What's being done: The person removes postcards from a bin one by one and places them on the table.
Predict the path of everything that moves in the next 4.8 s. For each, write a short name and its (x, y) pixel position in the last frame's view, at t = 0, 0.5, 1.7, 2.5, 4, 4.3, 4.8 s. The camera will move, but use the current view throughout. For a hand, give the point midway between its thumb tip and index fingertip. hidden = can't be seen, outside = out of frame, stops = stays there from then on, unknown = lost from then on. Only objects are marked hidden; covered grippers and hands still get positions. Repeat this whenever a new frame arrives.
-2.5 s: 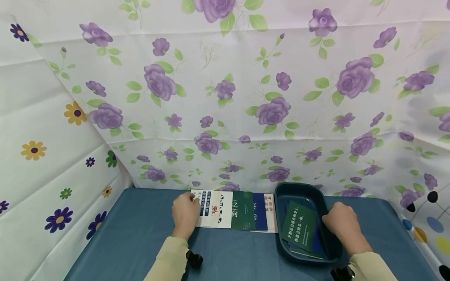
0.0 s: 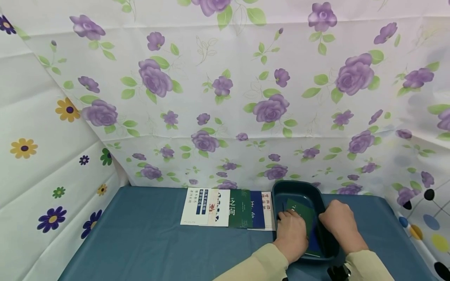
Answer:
green postcard with lines of white text: (303, 215) (305, 216) (301, 219) (283, 199) (210, 185) (201, 187) (189, 193)
left hand: (294, 220) (293, 217) (287, 215) (270, 195) (199, 185) (190, 187) (179, 193)

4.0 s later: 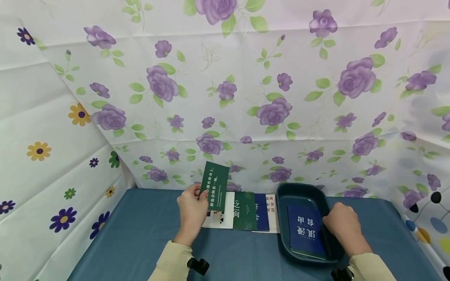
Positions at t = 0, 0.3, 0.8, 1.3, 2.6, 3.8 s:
green postcard with lines of white text: (214, 187) (206, 188) (194, 194) (193, 201) (195, 207) (194, 207)
left hand: (204, 187) (195, 189) (184, 194) (181, 201) (182, 205) (192, 194)

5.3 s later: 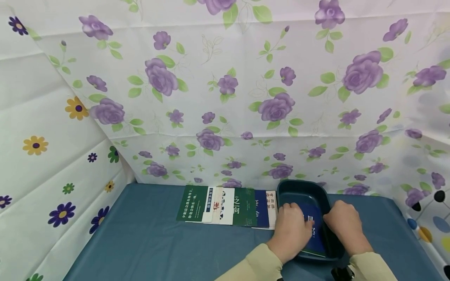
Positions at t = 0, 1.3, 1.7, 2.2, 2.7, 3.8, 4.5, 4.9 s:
blue postcard reading 浪漫自由: (312, 222) (312, 223) (312, 222) (312, 223) (312, 222) (305, 212) (283, 197) (251, 183)
left hand: (299, 211) (297, 223) (295, 221) (296, 220) (297, 218) (291, 207) (270, 189) (240, 180)

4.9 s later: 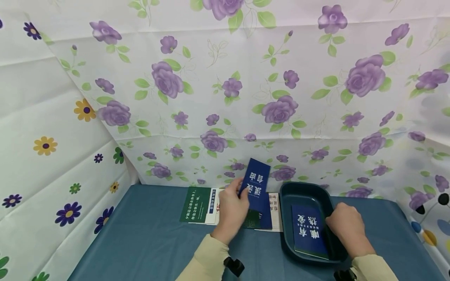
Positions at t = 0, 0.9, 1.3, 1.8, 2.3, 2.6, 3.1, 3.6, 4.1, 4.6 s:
blue postcard reading 浪漫自由: (255, 184) (205, 185) (188, 194) (188, 201) stops
left hand: (243, 182) (195, 183) (178, 191) (176, 197) (178, 199) (179, 201) (179, 202) (179, 199) (203, 186) (251, 187)

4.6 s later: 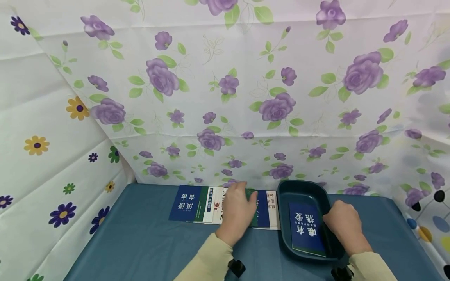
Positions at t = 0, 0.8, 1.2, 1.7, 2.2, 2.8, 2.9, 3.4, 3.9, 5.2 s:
blue postcard reading 唯有热爱: (306, 227) (306, 227) (306, 227) (312, 223) (311, 222) (313, 222) (312, 222) (313, 221) (313, 220) (279, 192)
left hand: (248, 186) (301, 212) (301, 215) (301, 218) (301, 223) (299, 221) (297, 220) (298, 218) (300, 219) (264, 191)

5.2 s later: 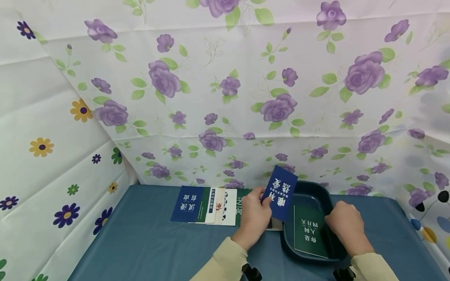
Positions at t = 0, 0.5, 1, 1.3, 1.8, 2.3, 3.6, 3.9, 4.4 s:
blue postcard reading 唯有热爱: (280, 193) (254, 185) (232, 180) (220, 179) (199, 181) (179, 188) (180, 201) stops
left hand: (266, 192) (241, 186) (219, 182) (208, 182) (188, 184) (170, 189) (169, 201) stops

